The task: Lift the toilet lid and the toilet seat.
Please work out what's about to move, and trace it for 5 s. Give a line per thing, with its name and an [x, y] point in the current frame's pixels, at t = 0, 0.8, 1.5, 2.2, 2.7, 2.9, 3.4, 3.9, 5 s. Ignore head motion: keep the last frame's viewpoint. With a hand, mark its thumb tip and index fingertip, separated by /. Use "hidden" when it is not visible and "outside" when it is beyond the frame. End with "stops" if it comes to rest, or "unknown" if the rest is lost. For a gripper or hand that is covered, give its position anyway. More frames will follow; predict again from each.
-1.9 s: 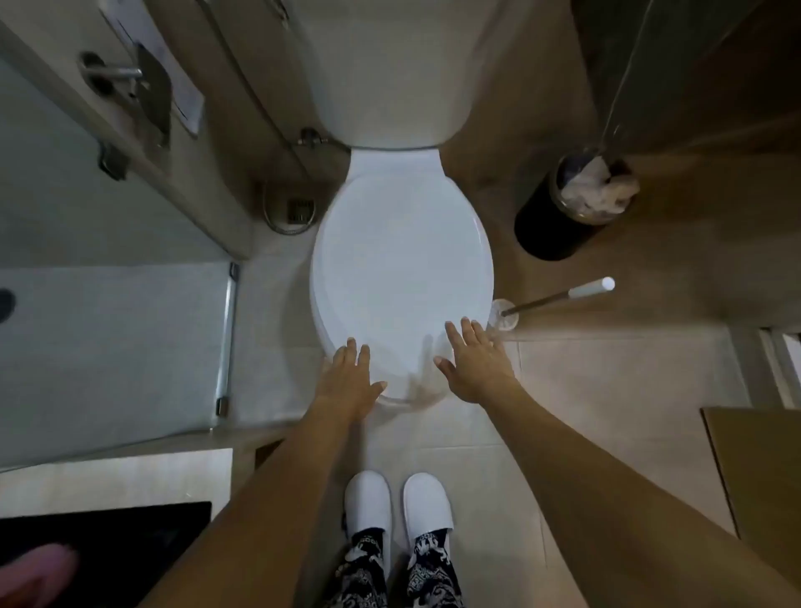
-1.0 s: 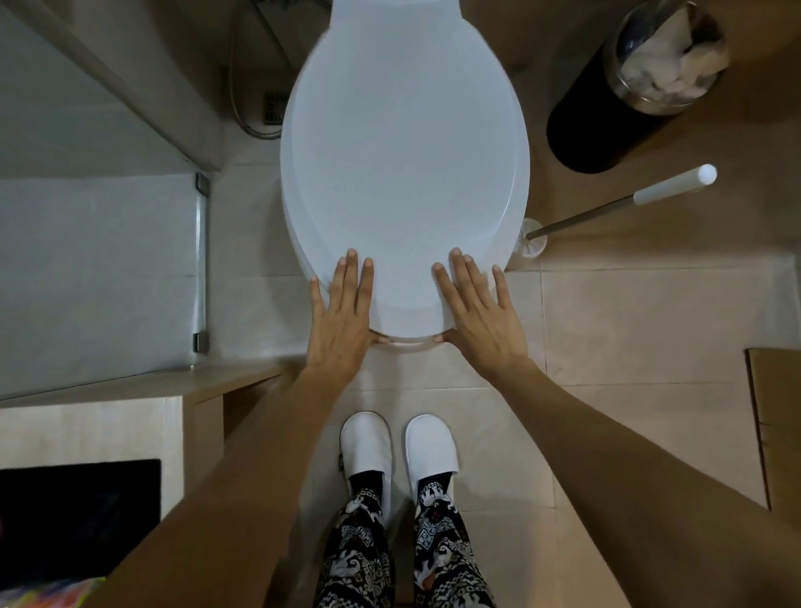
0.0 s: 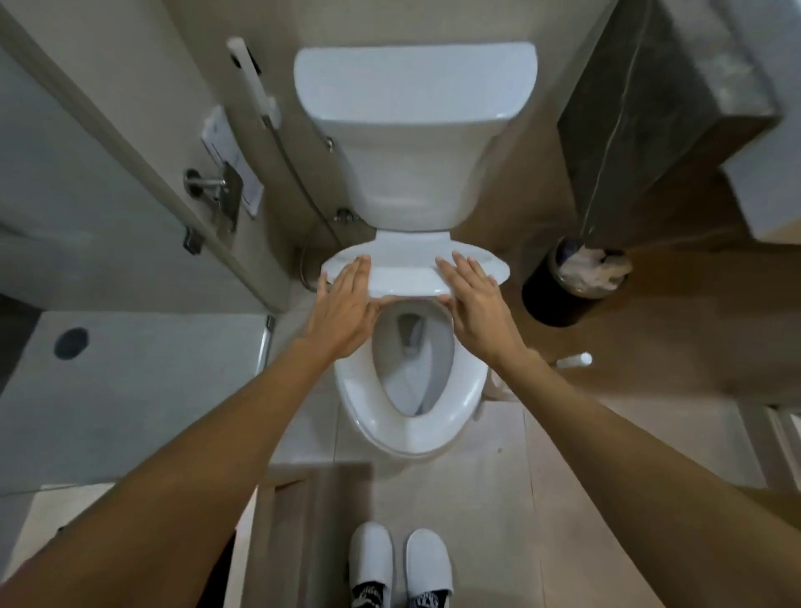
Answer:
white toilet lid: [414, 266] [413, 169] [414, 155] [414, 168] stops
white toilet seat ring: [413, 370] [413, 370] [413, 370] [413, 370] [413, 370] [413, 370] [413, 346] [413, 344] [414, 336]
left hand: [387, 292]/[364, 255] [402, 115]/[380, 72] [402, 89]/[381, 50] [417, 184]/[392, 147] [399, 343]/[380, 312] [398, 390]/[381, 360] [392, 447]/[380, 403] [391, 444]/[382, 399] [382, 409]/[380, 373]
right hand: [445, 293]/[442, 258] [449, 93]/[459, 66] [450, 106]/[462, 58] [464, 193]/[486, 155] [445, 343]/[455, 310] [442, 385]/[451, 356] [428, 445]/[434, 409] [428, 451]/[428, 410] [436, 415]/[437, 380]

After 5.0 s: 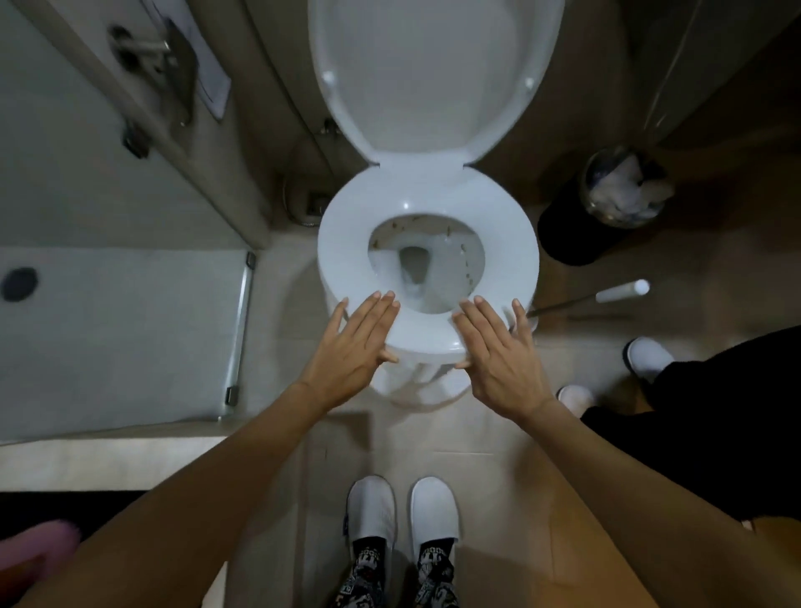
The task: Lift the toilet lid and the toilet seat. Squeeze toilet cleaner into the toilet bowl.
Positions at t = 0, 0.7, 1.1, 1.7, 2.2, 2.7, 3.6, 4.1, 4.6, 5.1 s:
white toilet seat ring: [428, 261] [436, 134] [433, 86] [435, 63] [434, 62] [439, 43] stops
pink toilet cleaner bottle: [31, 554] [31, 554] [31, 554] [31, 554] [31, 554] [31, 554] [31, 554] [31, 554] [31, 554] [25, 538]
left hand: [393, 348]/[389, 303] [382, 34]/[389, 1] outside outside outside outside outside outside outside outside
right hand: [461, 354]/[463, 311] [510, 33]/[518, 11] outside outside outside outside outside outside outside outside

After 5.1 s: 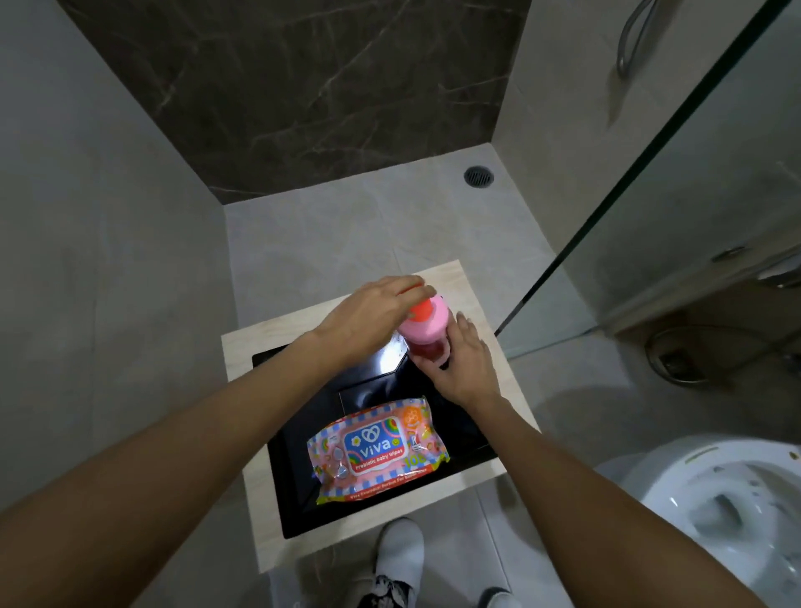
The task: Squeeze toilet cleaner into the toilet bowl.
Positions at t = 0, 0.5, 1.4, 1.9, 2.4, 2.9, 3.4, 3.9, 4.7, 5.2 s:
pink toilet cleaner bottle: [428, 333] [394, 317] [594, 398] outside outside outside outside outside outside [763, 581]
orange bottle cap: [422, 308] [347, 295] [592, 352] outside outside outside outside [739, 537] [715, 510] [712, 491]
left hand: [393, 320]/[423, 295] [336, 300]/[345, 275] [586, 353]/[618, 337] outside outside outside [797, 570]/outside [725, 540]/[747, 527] [706, 517]/[724, 504] [703, 499]/[718, 482]
right hand: [415, 356]/[447, 309] [374, 332]/[385, 299] [558, 426]/[615, 357] outside outside outside outside outside [793, 559]/outside [756, 585]/[794, 565]

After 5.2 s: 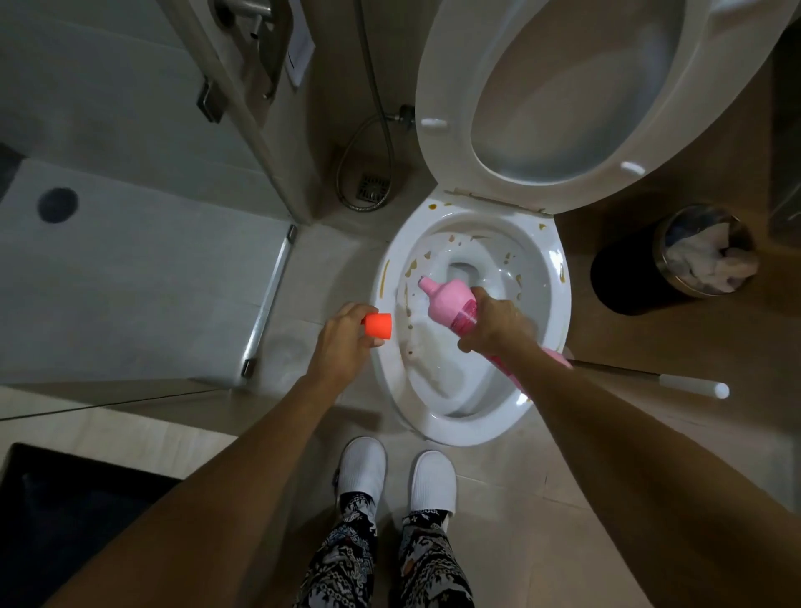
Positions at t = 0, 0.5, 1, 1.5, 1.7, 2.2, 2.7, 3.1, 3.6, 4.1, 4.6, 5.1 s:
pink toilet cleaner bottle: [478, 323] [511, 409] [577, 382] [583, 293] [576, 281] [519, 305] [471, 315] [439, 328] [318, 359] [139, 480] [34, 508] [66, 470]
orange bottle cap: [378, 326] [395, 320] [414, 332] [420, 307] [420, 284] [446, 224] [460, 275] [420, 320] [126, 464] outside outside outside
left hand: [375, 341]/[374, 314] [393, 338]/[391, 307] [412, 346]/[412, 318] [417, 321]/[416, 293] [419, 301]/[417, 271] [446, 246]/[444, 201] [444, 287]/[476, 248] [422, 350]/[415, 281] [132, 487]/[127, 407] outside outside outside
right hand: [463, 346]/[472, 300] [491, 443]/[496, 387] [559, 399]/[578, 356] [562, 300]/[590, 260] [552, 284]/[582, 243] [496, 312]/[535, 250] [454, 341]/[492, 268] [415, 368]/[457, 281] [254, 464]/[257, 330] outside outside outside

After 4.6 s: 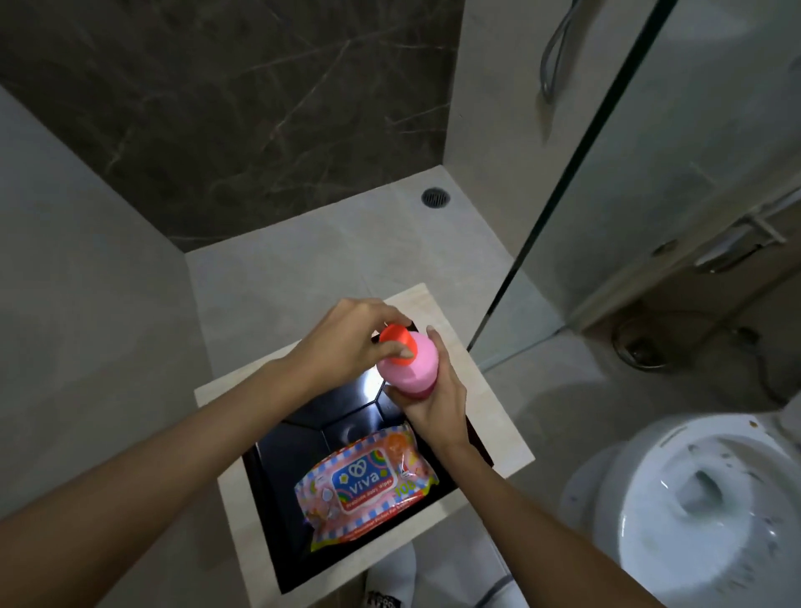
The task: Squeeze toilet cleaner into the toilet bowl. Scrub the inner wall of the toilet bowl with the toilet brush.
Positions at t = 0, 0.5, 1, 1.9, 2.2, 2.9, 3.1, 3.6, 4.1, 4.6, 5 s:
pink toilet cleaner bottle: [412, 365] [416, 356] [410, 348] [388, 349] [388, 349] [388, 349] hidden hidden hidden hidden hidden
orange bottle cap: [397, 343] [414, 336] [411, 327] [407, 329] [407, 329] hidden hidden hidden hidden hidden hidden
left hand: [414, 350]/[411, 320] [418, 345]/[430, 322] [416, 332]/[418, 307] [496, 349]/[478, 321] [643, 393]/[628, 339] outside outside outside outside outside outside
right hand: [383, 388]/[427, 328] [380, 370]/[421, 331] [378, 367]/[421, 312] [544, 405]/[564, 369] [729, 468]/[757, 438] outside outside outside outside outside outside

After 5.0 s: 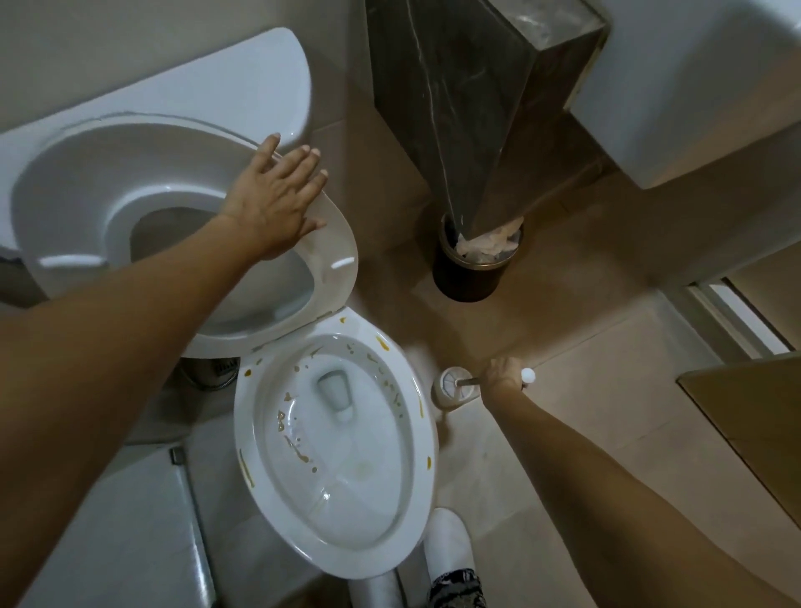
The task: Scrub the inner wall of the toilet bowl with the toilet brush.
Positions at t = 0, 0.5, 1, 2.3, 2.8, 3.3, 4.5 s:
toilet brush with metal shaft and white grip: [486, 380] [507, 384] [473, 394] [300, 494] [296, 468] [291, 466] [300, 483]
left hand: [327, 214]/[327, 158] [234, 174]/[211, 108] [152, 197]/[102, 107] [136, 195]/[83, 113] [138, 195]/[79, 110] [140, 194]/[80, 109] [144, 194]/[84, 112]
right hand: [494, 382]/[503, 387] [527, 396]/[529, 386] [538, 456]/[515, 412] [335, 518]/[336, 505] [325, 492]/[331, 480] [322, 491]/[329, 474] [335, 505]/[332, 488]

